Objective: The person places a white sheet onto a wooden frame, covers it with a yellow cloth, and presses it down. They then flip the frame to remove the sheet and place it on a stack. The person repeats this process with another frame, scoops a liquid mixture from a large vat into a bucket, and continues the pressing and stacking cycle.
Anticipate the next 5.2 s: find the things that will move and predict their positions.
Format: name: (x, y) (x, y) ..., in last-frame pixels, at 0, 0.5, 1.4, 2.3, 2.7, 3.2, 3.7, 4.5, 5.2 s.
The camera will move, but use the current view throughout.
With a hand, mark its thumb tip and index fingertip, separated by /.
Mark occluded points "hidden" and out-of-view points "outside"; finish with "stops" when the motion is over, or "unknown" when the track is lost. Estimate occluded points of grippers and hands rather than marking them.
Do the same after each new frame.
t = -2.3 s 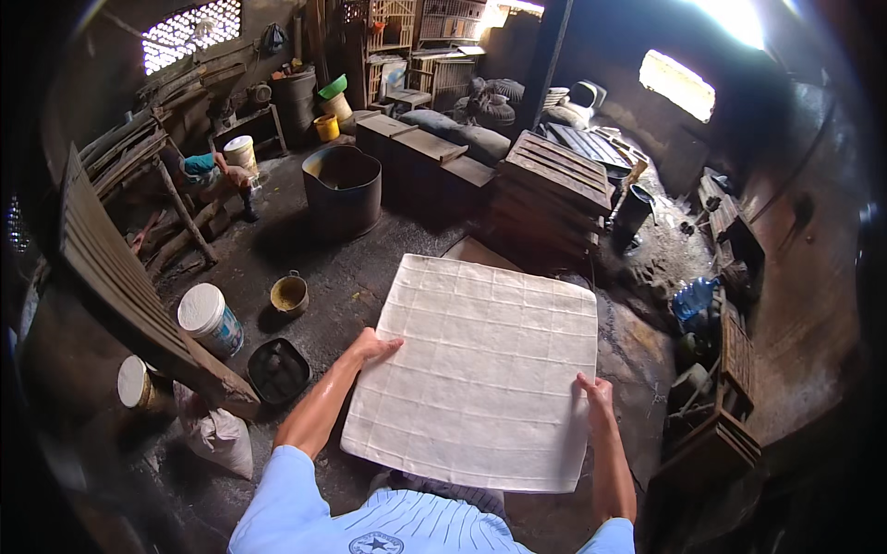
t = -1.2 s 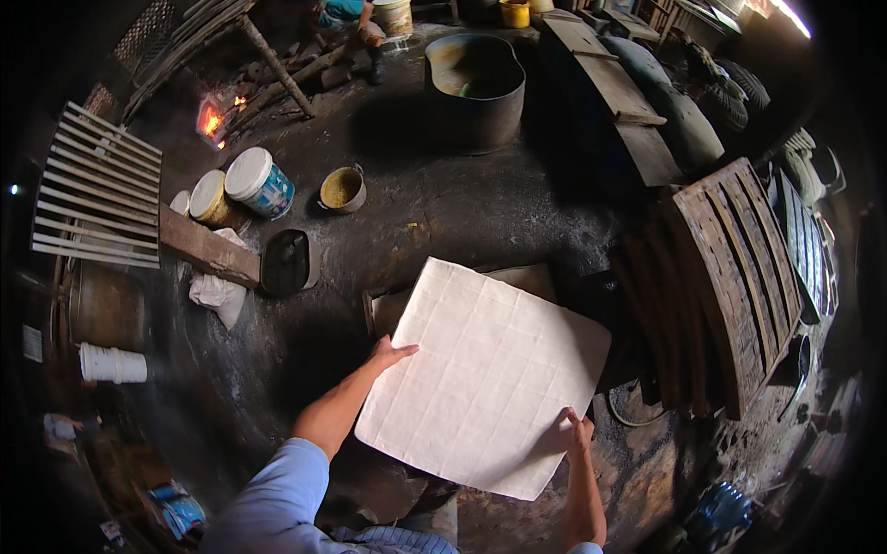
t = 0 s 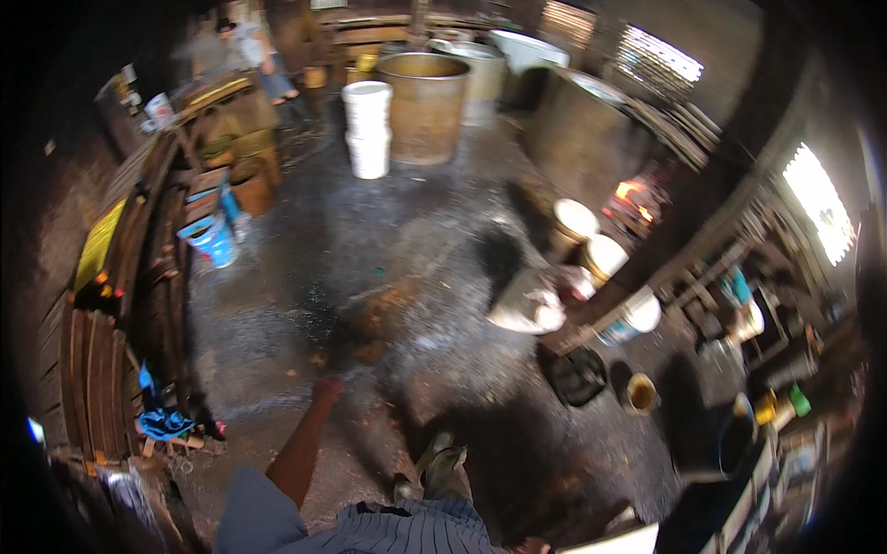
left hand: (340, 377)/(341, 379) (293, 345)/(295, 348) (302, 128)/(302, 131) (297, 101)/(298, 103) (322, 67)/(322, 69) (303, 72)/(302, 73) (329, 52)/(329, 53) (403, 42)/(403, 43) (460, 37)/(460, 38)
right hand: (537, 528)/(533, 529) (438, 264)/(438, 267) (399, 171)/(396, 177) (355, 87)/(354, 88) (356, 86)/(355, 88) (357, 42)/(357, 42) (370, 67)/(370, 69) (418, 40)/(419, 43) (450, 59)/(449, 60)

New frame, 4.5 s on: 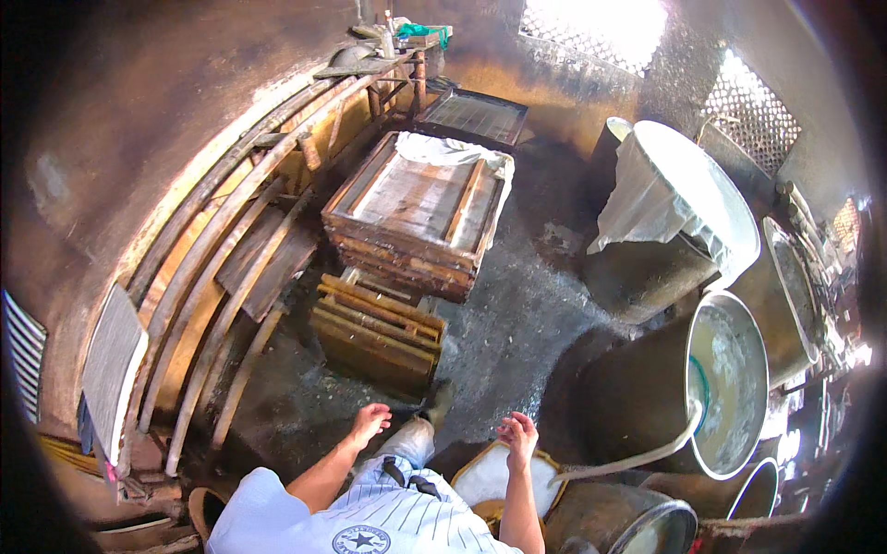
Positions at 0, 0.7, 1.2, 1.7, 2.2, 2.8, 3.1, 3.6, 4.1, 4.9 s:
white cloth: (464, 154) (464, 154) (438, 156) (445, 172) (443, 178) (452, 162) (462, 162) (515, 94) (498, 29) (472, 98)
pale wooden press lid with battens: (416, 197) (416, 197) (416, 197) (416, 197) (416, 197) (416, 197) (416, 197) (416, 197) (416, 197) (443, 211)
left hand: (387, 413)/(387, 409) (492, 192)/(482, 190) (480, 153)/(474, 163) (466, 200)/(449, 199) (477, 200)/(472, 200) (481, 186)/(474, 188) (487, 178)/(485, 185) (528, 53)/(522, 50) (511, 119)/(503, 123) (456, 301)/(461, 309)
right hand: (514, 420)/(513, 414) (584, 350)/(580, 352) (583, 187)/(584, 194) (480, 177)/(470, 169) (480, 182)/(474, 182) (486, 173)/(480, 169) (506, 171)/(494, 161) (485, 111)/(479, 114) outside (495, 171)/(495, 172)

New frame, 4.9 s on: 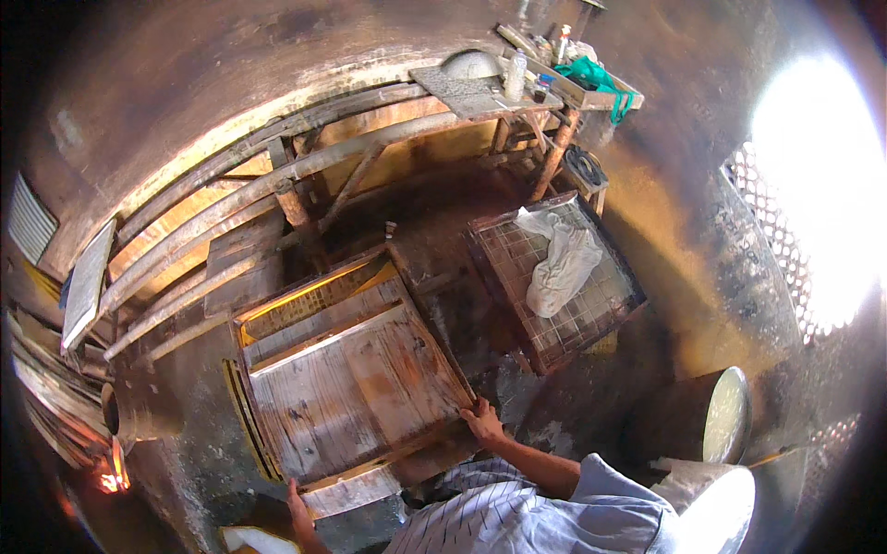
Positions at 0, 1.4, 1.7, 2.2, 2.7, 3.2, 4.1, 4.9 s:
pale wooden press lid with battens: (358, 404) (557, 296) (582, 280) (582, 280) (582, 280) (582, 280) (582, 280) hidden
woven bamboo mat: hidden (307, 314) (307, 314) (307, 314) (307, 314) (307, 314) (499, 196) (575, 275)
yellow cloth: (312, 288) (312, 288) (312, 288) (346, 387) (248, 440) (365, 382) (641, 347) (350, 377)
left hand: (293, 481)/(306, 482) (508, 307)/(496, 312) (456, 347)/(441, 339) (375, 444)/(359, 429) (256, 505)/(253, 512) (322, 437)/(299, 429) (658, 177)/(631, 177) (314, 450)/(307, 437)
right hand: (465, 412)/(481, 400) (639, 324)/(633, 330) (607, 304)/(611, 300) (350, 352)/(343, 338) (227, 376)/(216, 362) (400, 372)/(386, 362) (642, 304)/(636, 285) (473, 395)/(471, 383)

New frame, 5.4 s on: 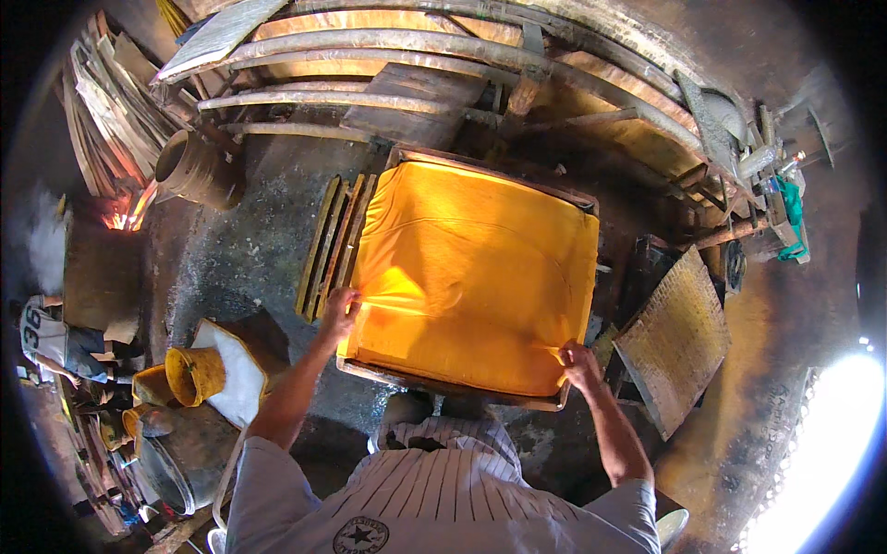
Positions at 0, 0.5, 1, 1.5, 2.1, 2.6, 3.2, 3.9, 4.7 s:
yellow cloth: (474, 277) (486, 281) (475, 284) (469, 321) (450, 411) (450, 397) (450, 397) (396, 275) (495, 170)
dark yellow-stained wooden board: (316, 245) (316, 245) (316, 245) (316, 245) (316, 245) (316, 245) (316, 245) (316, 245) (302, 231)
smooth white tofu slab: hidden (475, 249) (475, 249) (475, 249) (475, 249) (465, 287) (471, 283) (420, 253) (420, 253)
left hand: (359, 304)/(357, 296) (370, 141)/(384, 148) (389, 161)/(382, 137) (378, 299)/(377, 279) (342, 405)/(340, 405) (350, 268)/(354, 269) (354, 257)/(359, 257) (358, 350)/(363, 347) (282, 381)/(285, 377)
right hand: (560, 355)/(567, 352) (653, 202)/(640, 203) (588, 192)/(597, 169) (576, 338)/(580, 332) (552, 448)/(552, 450) (575, 306)/(573, 299) (584, 352)/(580, 350) (339, 257)/(341, 252) (326, 213)/(332, 211)

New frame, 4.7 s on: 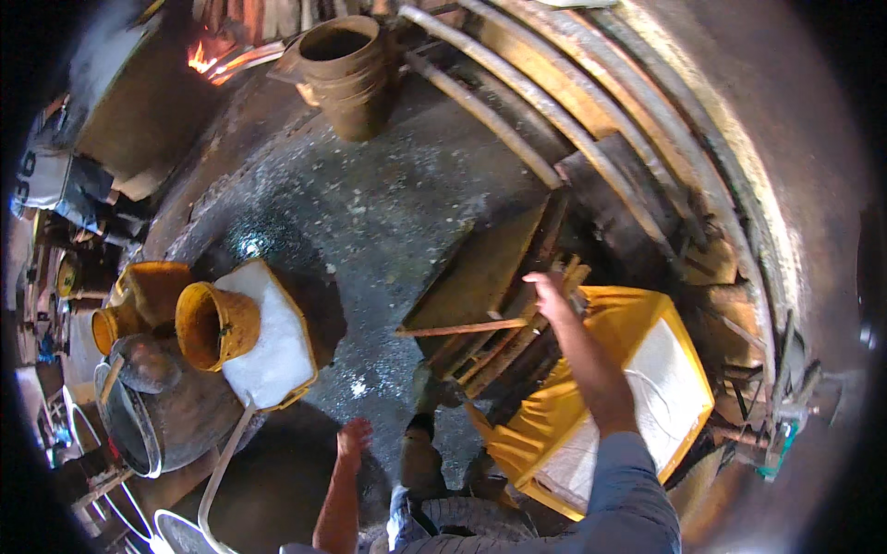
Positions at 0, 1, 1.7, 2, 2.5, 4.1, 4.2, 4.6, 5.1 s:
yellow cloth: (568, 381) (568, 381) (568, 381) (568, 381) (555, 382) (617, 412) (619, 415) (631, 427) (643, 451)
dark wooden mold frame: (610, 404) (610, 404) (610, 404) (610, 404) (610, 404) (604, 422) (607, 423) (609, 442) (634, 460)
dark yellow-stained wooden board: (478, 274) (628, 430) (630, 420) (622, 435) (622, 435) (643, 452) (644, 456) (643, 471) (663, 496)
left hand: (364, 428)/(365, 421) (563, 424)/(540, 416) (595, 409)/(602, 387) (610, 393)/(609, 375) (505, 428)/(498, 424) (567, 407)/(544, 402) (571, 411)/(550, 404) (622, 463)/(625, 444) (658, 504)/(672, 482)
right hand: (527, 281)/(529, 279) (642, 489)/(635, 489) (643, 456)/(658, 445) (665, 431)/(679, 418) (594, 305)/(596, 295) (617, 501)/(618, 492) (618, 502)/(618, 494) (640, 506)/(628, 498) (670, 502)/(662, 495)

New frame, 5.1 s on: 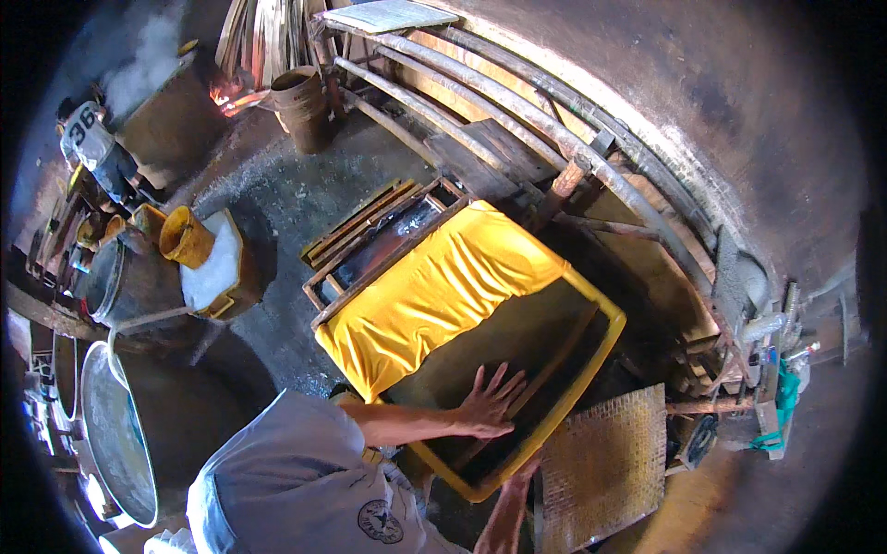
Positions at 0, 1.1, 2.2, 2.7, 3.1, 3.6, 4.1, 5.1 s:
yellow cloth: (437, 294) (275, 302) (400, 333) stops
dark wooden mold frame: (468, 349) (409, 281) (418, 312) (408, 309) (426, 299) (625, 438) (646, 489) (611, 465)
left hand: (515, 424)/(527, 382) (289, 322)/(307, 318) (320, 269)/(319, 281) (322, 249)/(317, 254) (318, 234)/(322, 225) (429, 361)/(451, 360) (639, 458)/(652, 475) (490, 422)/(493, 403)
right hand: (542, 430)/(534, 423) (338, 359)/(343, 337) (486, 414)/(492, 411) (482, 383)/(490, 382) (494, 394)/(497, 390) outside outside (505, 519)/(510, 519)

